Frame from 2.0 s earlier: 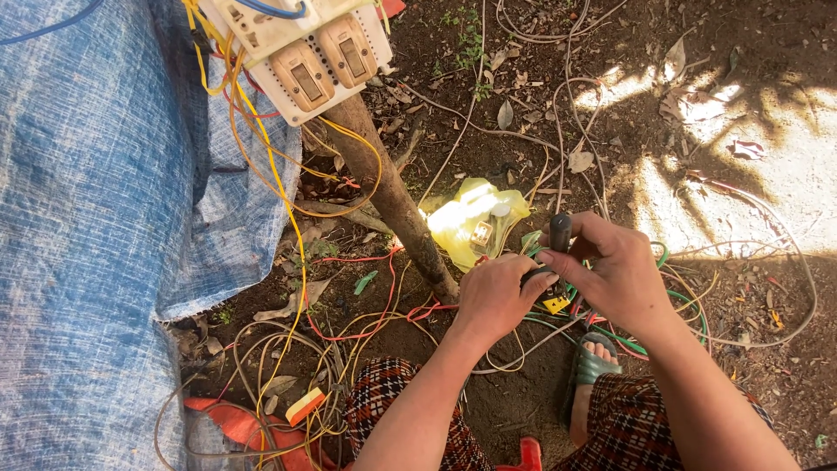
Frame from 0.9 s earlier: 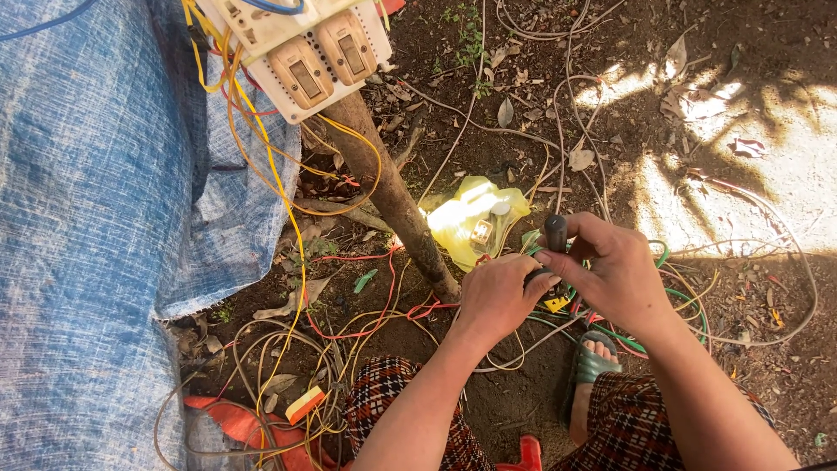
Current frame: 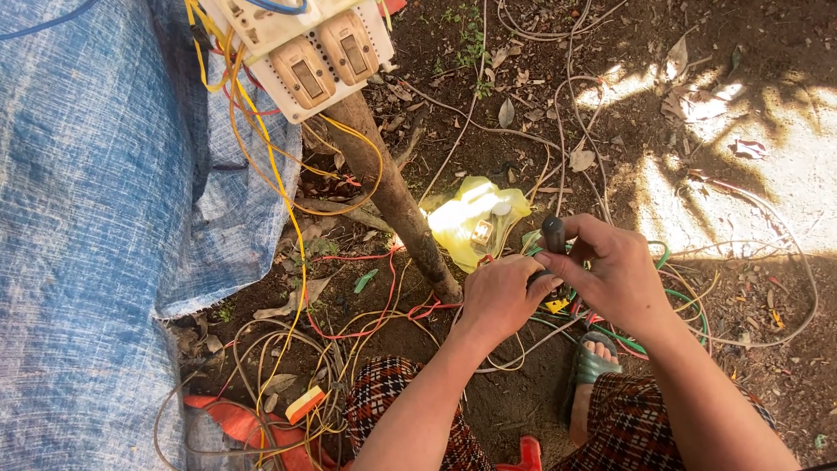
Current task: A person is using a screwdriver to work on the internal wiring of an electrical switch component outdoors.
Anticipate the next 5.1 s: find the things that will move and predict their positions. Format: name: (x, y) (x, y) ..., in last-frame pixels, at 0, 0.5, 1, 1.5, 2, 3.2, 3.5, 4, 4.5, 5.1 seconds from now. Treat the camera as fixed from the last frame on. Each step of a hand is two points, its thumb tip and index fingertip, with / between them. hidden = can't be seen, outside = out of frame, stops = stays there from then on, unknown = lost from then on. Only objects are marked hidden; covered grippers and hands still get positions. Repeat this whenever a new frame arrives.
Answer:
black-handled screwdriver: (555, 239) (553, 240) (550, 240) (548, 243) stops
left hand: (555, 273)/(542, 268) (557, 273)/(543, 268) (556, 276)/(542, 270) (559, 279)/(538, 277) (560, 279)/(540, 277) (560, 274)/(538, 280) (561, 276)/(538, 282) (560, 272)/(535, 292) (555, 274)/(536, 288) (560, 279)/(544, 280)

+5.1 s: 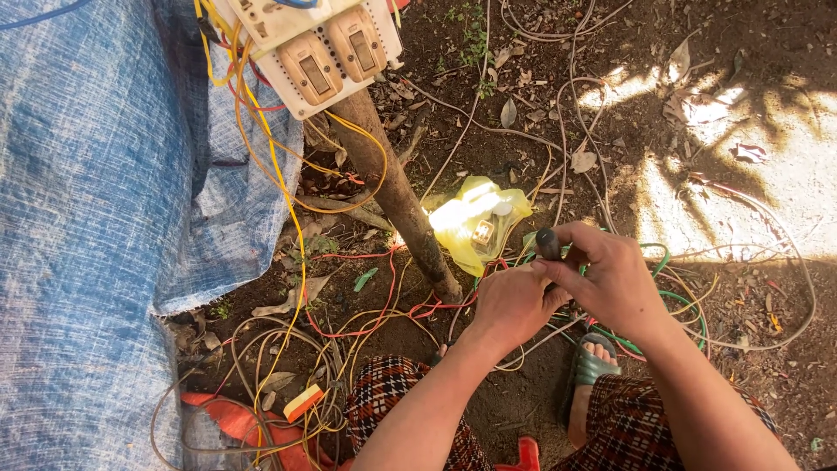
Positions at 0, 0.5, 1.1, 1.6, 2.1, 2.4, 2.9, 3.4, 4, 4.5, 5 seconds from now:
black-handled screwdriver: (549, 247) (581, 237) (590, 235) (596, 226) (583, 211) (553, 183) (587, 173) (583, 188) (583, 194) (572, 200) (572, 186)
black electrical switch component: (549, 288) (540, 272) (545, 267) (535, 255) (512, 234) (492, 199) (490, 188) (501, 209) (496, 216) (490, 208) (492, 208)
left hand: (562, 280)/(545, 281) (557, 266)/(543, 268) (540, 246)/(536, 271) (524, 232)/(528, 246) (507, 216)/(505, 234) (500, 187)/(491, 188) (490, 175)/(483, 171) (503, 187)/(499, 197) (504, 191)/(501, 192) (511, 193)/(499, 200) (511, 196)/(496, 205)
right hand: (541, 263)/(546, 246) (562, 251)/(572, 231) (569, 243)/(575, 227) (567, 238)/(575, 218) (568, 215)/(572, 198) (538, 190)/(543, 175) (571, 173)/(579, 158) (567, 190)/(577, 175) (571, 195)/(578, 181) (553, 202)/(569, 187) (578, 208)/(602, 160)

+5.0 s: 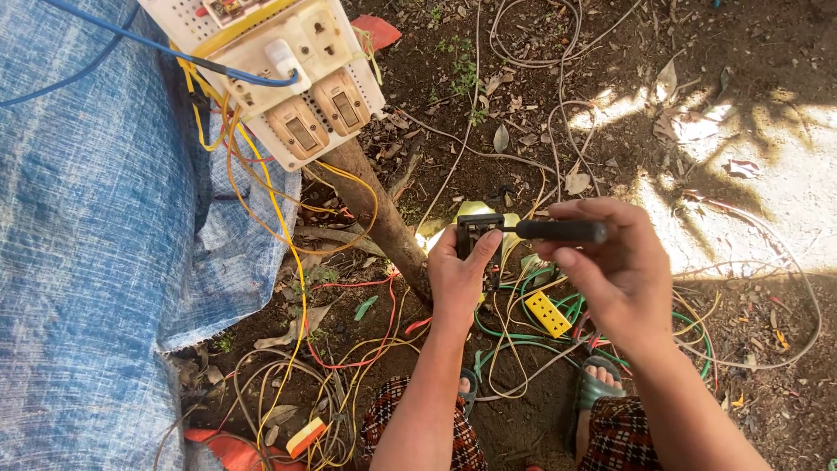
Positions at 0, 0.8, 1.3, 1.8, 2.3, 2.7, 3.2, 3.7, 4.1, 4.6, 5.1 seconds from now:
black-handled screwdriver: (551, 230) (556, 232) (560, 231) (560, 230) (560, 228) (567, 231) (561, 232) (561, 232) (563, 230) (567, 233) (570, 234)
right hand: (558, 252)/(578, 206) (566, 242)/(577, 218) (567, 236)/(578, 215) (569, 239)/(575, 213) (569, 237)/(576, 213) (574, 232)/(590, 218) (567, 240)/(581, 218) (566, 238)/(574, 216) (570, 238)/(579, 213) (566, 237)/(577, 215) (573, 236)/(578, 215)

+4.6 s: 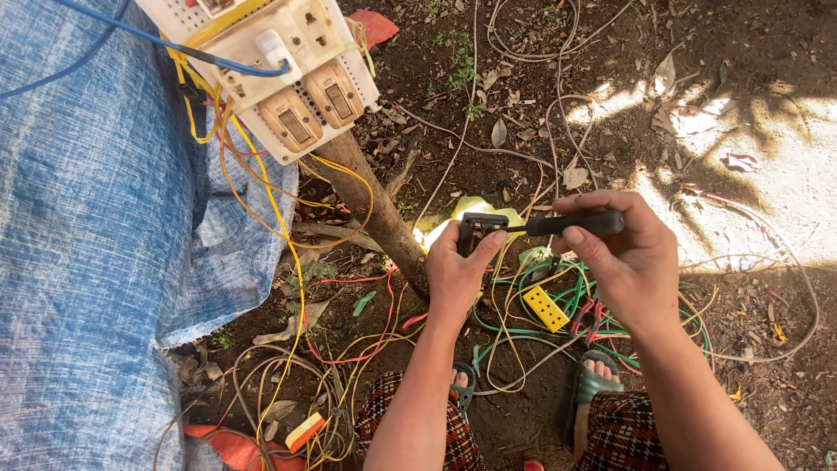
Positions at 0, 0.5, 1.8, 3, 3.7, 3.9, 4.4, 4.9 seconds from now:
black-handled screwdriver: (564, 225) (567, 226) (576, 223) (578, 225) (579, 228) (577, 228) (575, 235) (538, 263)
black electrical switch component: (481, 233) (486, 232) (490, 233) (494, 236) (497, 238) (496, 239) (501, 243) (505, 248)
left hand: (504, 230)/(488, 239) (506, 233)/(491, 239) (513, 236)/(496, 244) (518, 240)/(500, 247) (521, 245)/(497, 254) (520, 244)/(497, 253) (526, 250)/(498, 257) (525, 249)/(504, 255)
right hand: (563, 229)/(574, 206) (570, 228)/(575, 207) (576, 227)/(585, 209) (576, 229)/(581, 212) (575, 234)/(584, 210) (573, 235)/(577, 215) (566, 243)/(568, 220) (523, 279)/(527, 251)

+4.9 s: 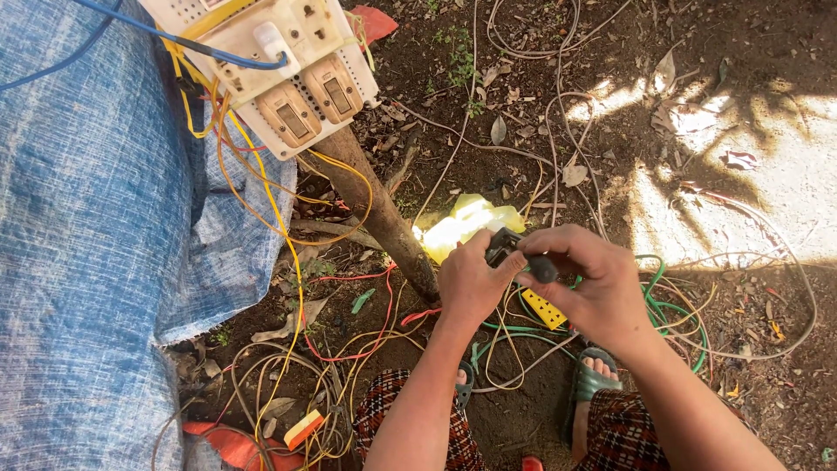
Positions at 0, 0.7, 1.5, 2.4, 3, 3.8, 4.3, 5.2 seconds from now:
black-handled screwdriver: (536, 262) (557, 246) (579, 231) (576, 234) (583, 229) (580, 231) (581, 231) (577, 237)
black electrical switch component: (504, 246) (508, 245) (511, 247) (516, 251) (518, 250) (517, 252) (519, 253) (523, 257)
left hand: (524, 247)/(502, 253) (529, 250)/(505, 252) (536, 253)/(506, 250) (541, 261)/(503, 233) (538, 260)/(509, 237) (543, 259)/(515, 259) (544, 259)/(511, 265) (551, 265)/(518, 268)
right hand: (522, 277)/(526, 250) (547, 258)/(553, 236) (583, 234)/(578, 218) (567, 239)/(568, 223) (590, 229)/(592, 209) (582, 231)/(587, 214) (584, 232)/(588, 217) (568, 241)/(570, 224)

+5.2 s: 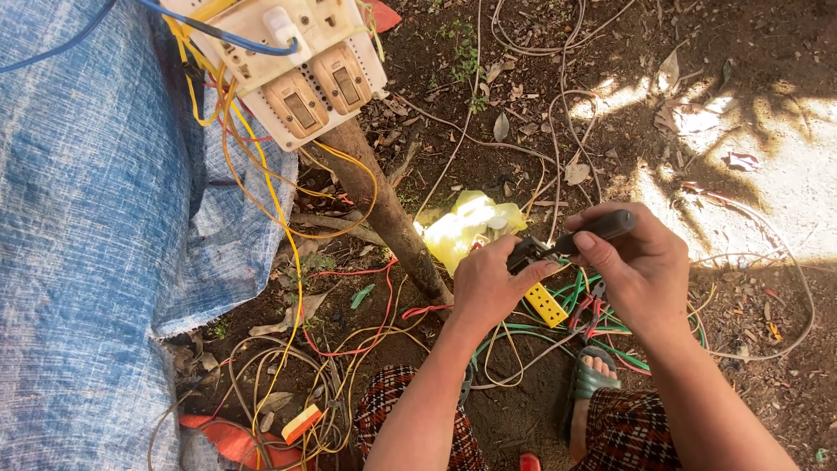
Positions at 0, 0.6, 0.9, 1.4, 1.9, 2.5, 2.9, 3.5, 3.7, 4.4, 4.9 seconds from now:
black electrical switch component: (528, 254) (530, 256) (531, 258) (537, 260) (540, 262) (543, 265) stops
left hand: (557, 262)/(522, 265) (560, 267)/(526, 269) (562, 268)/(524, 270) (566, 273)/(527, 271) (568, 275)/(530, 271) (570, 277)/(530, 273) (569, 278)/(531, 273) (572, 280)/(531, 272) (572, 280)/(532, 273) (576, 284)/(535, 271) (576, 286)/(533, 274)
right hand: (577, 238)/(580, 221) (576, 240)/(580, 221) (574, 241)/(578, 221) (570, 243)/(574, 224) (568, 243)/(571, 225) (564, 243)/(568, 228) (563, 245)/(568, 229) (563, 244)/(568, 229) (562, 245)/(567, 229) stops

